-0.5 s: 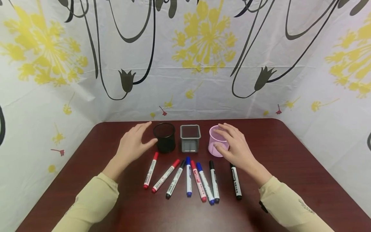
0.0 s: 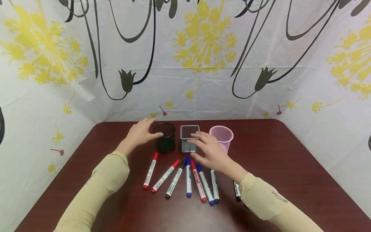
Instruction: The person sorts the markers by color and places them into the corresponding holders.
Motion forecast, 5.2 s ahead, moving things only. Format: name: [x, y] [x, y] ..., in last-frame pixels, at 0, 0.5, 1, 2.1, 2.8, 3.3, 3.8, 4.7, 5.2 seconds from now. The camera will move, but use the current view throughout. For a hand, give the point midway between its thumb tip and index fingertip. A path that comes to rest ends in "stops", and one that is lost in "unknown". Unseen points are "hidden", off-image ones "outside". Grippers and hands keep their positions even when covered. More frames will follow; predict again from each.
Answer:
black-capped white marker: [176, 179] [176, 179] [176, 179] [175, 186] [178, 185] [180, 177] [182, 147] [176, 108] [171, 102]
right hand: [193, 148] [179, 168] [180, 182] [180, 182] [181, 185] [182, 176] [184, 149] [178, 107] [174, 101]

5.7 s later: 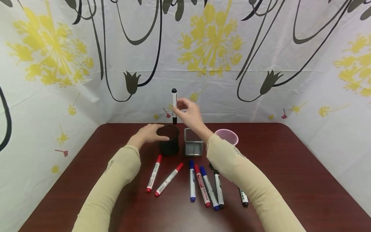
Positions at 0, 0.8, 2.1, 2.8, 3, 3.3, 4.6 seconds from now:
black-capped white marker: [174, 106] [171, 118] [169, 129] [170, 132] [170, 135] [171, 138] [169, 132]
right hand: [176, 105] [173, 117] [171, 127] [172, 130] [173, 131] [174, 130] [200, 138]

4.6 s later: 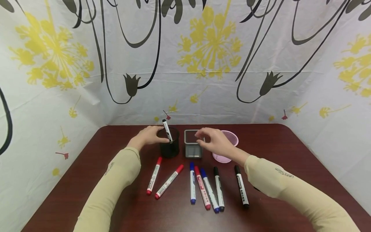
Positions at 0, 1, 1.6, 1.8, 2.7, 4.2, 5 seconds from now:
black-capped white marker: [219, 188] [219, 188] [219, 188] [219, 188] [218, 187] [204, 162] [190, 137]
right hand: [200, 140] [221, 187] [223, 198] [223, 200] [222, 195] [208, 156] [195, 128]

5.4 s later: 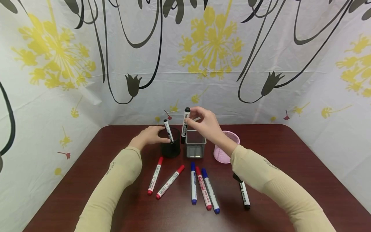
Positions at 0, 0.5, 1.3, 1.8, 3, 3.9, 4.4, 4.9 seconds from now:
black-capped white marker: [185, 126] [181, 118] [173, 117] [171, 123] [171, 138] [173, 136] stops
right hand: [189, 116] [184, 108] [176, 108] [172, 114] [173, 131] [183, 126] [197, 134] [212, 151]

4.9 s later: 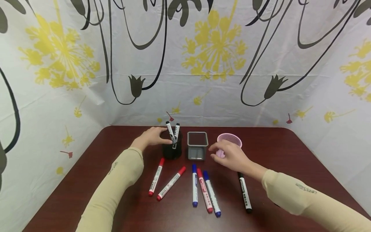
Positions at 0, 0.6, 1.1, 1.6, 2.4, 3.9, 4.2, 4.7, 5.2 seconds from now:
black-capped white marker: [244, 190] [244, 190] [244, 190] [244, 190] [244, 191] [226, 179] [216, 167] [202, 147] [192, 130]
right hand: [214, 153] [234, 178] [247, 191] [250, 201] [249, 201] [231, 173] [222, 161] [208, 139] [196, 121]

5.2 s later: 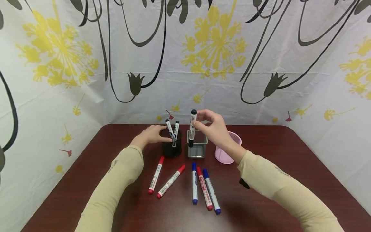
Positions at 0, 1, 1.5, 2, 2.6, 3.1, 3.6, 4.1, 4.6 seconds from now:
black-capped white marker: [192, 128] [177, 114] [174, 114] [172, 120] [170, 131] [169, 136] [172, 136] stops
right hand: [196, 119] [180, 104] [176, 105] [174, 112] [173, 123] [174, 125] [182, 121] [197, 120] [210, 123]

